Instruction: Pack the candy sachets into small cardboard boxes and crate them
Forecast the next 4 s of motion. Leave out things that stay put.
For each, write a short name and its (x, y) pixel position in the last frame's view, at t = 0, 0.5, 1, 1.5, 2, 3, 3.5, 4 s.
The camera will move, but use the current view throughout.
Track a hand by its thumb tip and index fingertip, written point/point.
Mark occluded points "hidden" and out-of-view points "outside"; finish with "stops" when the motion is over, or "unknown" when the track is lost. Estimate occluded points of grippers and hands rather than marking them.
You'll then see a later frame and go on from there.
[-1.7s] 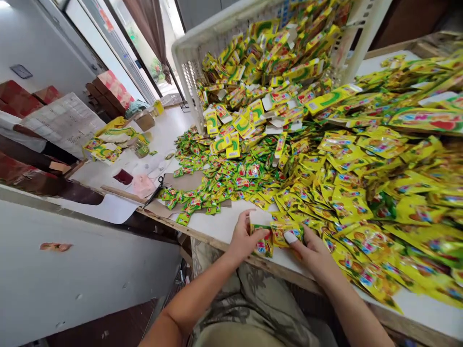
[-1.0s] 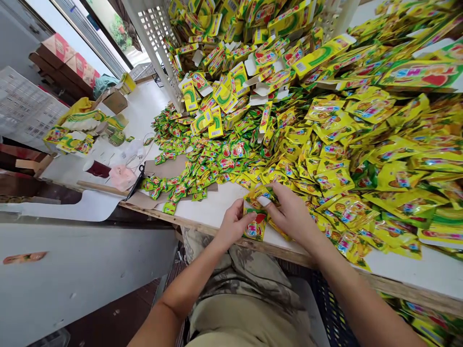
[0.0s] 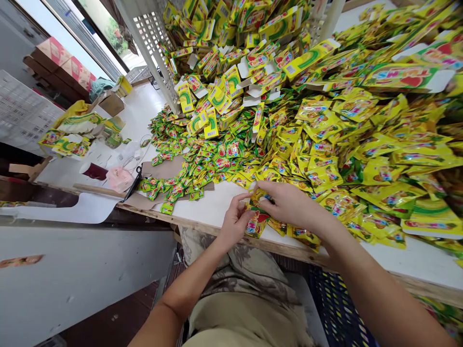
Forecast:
left hand: (256, 210)/(251, 196) (256, 210)/(254, 196) (253, 210)/(247, 192) (258, 212)/(250, 194) (262, 215)/(254, 198) (245, 202)/(256, 204) (250, 205)/(249, 204) (253, 206)/(252, 204)
right hand: (263, 199)/(256, 197) (264, 200)/(255, 203) (268, 198)/(252, 199) (265, 201)/(252, 206) (263, 204)/(252, 204) (257, 208)/(256, 202) (262, 209)/(255, 209) (257, 207)/(256, 207)

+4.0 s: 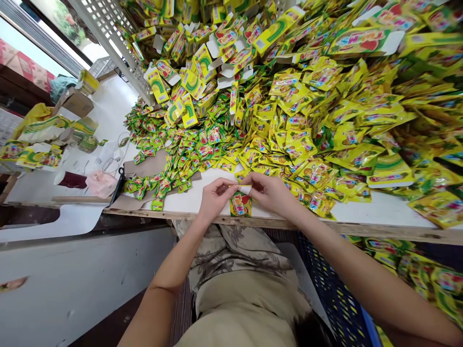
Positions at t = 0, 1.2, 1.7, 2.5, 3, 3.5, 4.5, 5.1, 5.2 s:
left hand: (238, 188)/(237, 187) (220, 186)/(221, 185) (211, 161)/(215, 147) (236, 201)/(237, 189) (235, 192)/(228, 183) (226, 185)/(225, 183) (247, 203)/(239, 195) (234, 192)/(227, 189) (233, 192)/(226, 188)

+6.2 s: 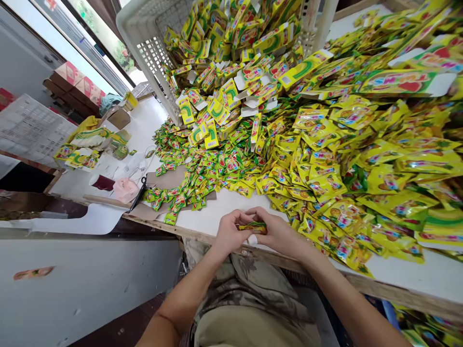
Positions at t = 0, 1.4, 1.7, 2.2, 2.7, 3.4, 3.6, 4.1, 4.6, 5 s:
folded bunch of green and yellow sachets: (252, 227) (246, 246) (247, 250) (252, 255) (263, 235) (269, 207) (266, 211) (256, 210) (251, 206) (247, 205)
small yellow candy box: (198, 134) (195, 138) (236, 212) (235, 205) (242, 226) (254, 228) (255, 228) (252, 232) (249, 230) (247, 229)
left hand: (263, 233)/(252, 225) (205, 148)/(207, 127) (230, 216)/(245, 216) (247, 216)/(228, 195) (241, 224)/(249, 212) (252, 221)/(254, 215) (251, 221)/(253, 215) (256, 227)/(256, 219) (261, 230)/(256, 219) (258, 227)/(254, 214)
right hand: (252, 234)/(246, 219) (251, 250)/(238, 242) (259, 253)/(239, 246) (268, 260)/(244, 249) (260, 239)/(254, 232) (279, 209)/(269, 199) (277, 211)/(269, 207) (266, 210)/(250, 204) (259, 206)/(242, 201) (258, 207)/(246, 197)

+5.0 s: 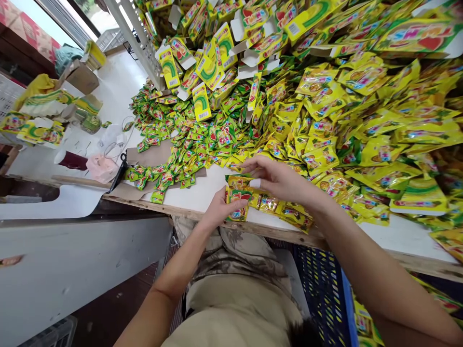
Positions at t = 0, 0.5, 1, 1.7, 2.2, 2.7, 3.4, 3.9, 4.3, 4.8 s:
folded bunch of green and yellow sachets: (238, 181) (240, 184) (239, 189) (242, 186) (244, 189) (243, 190) (242, 184) (243, 185) (242, 191) (243, 184)
left hand: (249, 202)/(244, 190) (249, 203)/(245, 190) (252, 205)/(247, 194) (253, 205)/(251, 196) stops
right hand: (250, 182)/(238, 172) (258, 182)/(242, 180) (252, 186)/(237, 186) (246, 180)/(242, 183) (253, 187)/(244, 191) (252, 189)/(250, 192) (249, 181)/(247, 178) (252, 183)/(246, 184) (252, 190)/(244, 194) (251, 182)/(246, 180)

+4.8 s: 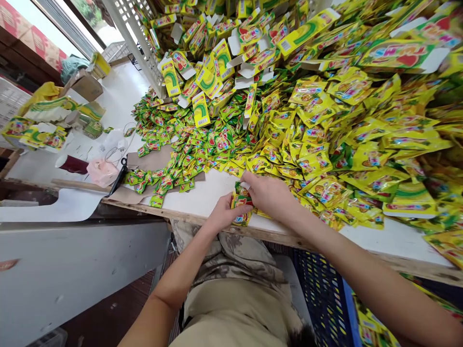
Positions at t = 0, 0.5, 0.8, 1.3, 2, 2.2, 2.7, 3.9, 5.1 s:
left hand: (253, 208)/(248, 201) (255, 211)/(248, 203) (254, 211)/(248, 204) (254, 213)/(248, 202) (239, 196)/(248, 200) (238, 201)/(247, 198) (238, 199)/(238, 195) (239, 206)/(238, 202) (243, 188)/(242, 178)
right hand: (249, 186)/(244, 184) (252, 195)/(237, 196) (252, 196)/(237, 194) (251, 197)/(237, 195) (247, 198)/(241, 191) (245, 200)/(242, 195) (248, 200)/(245, 201) (249, 207)/(243, 203) unknown

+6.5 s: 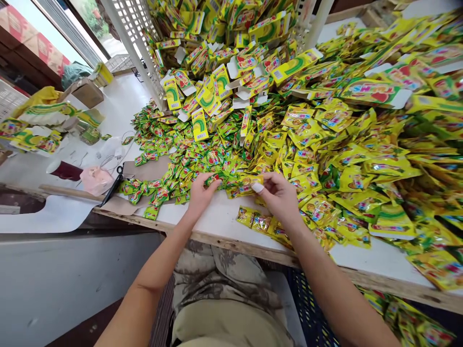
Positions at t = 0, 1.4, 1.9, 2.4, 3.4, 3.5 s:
strip of green and yellow sachets: (233, 182) (229, 195) (227, 197) (227, 198) (228, 207) (229, 208)
left hand: (222, 181)/(219, 177) (239, 198)/(237, 195) (234, 196)/(230, 200) (240, 207)/(236, 201) (233, 213)/(229, 204) (233, 212)/(228, 204)
right hand: (252, 185)/(254, 183) (238, 194)/(244, 198) (234, 201)/(244, 200) (233, 203)/(242, 204) (234, 214)/(241, 209) (235, 214)/(241, 206)

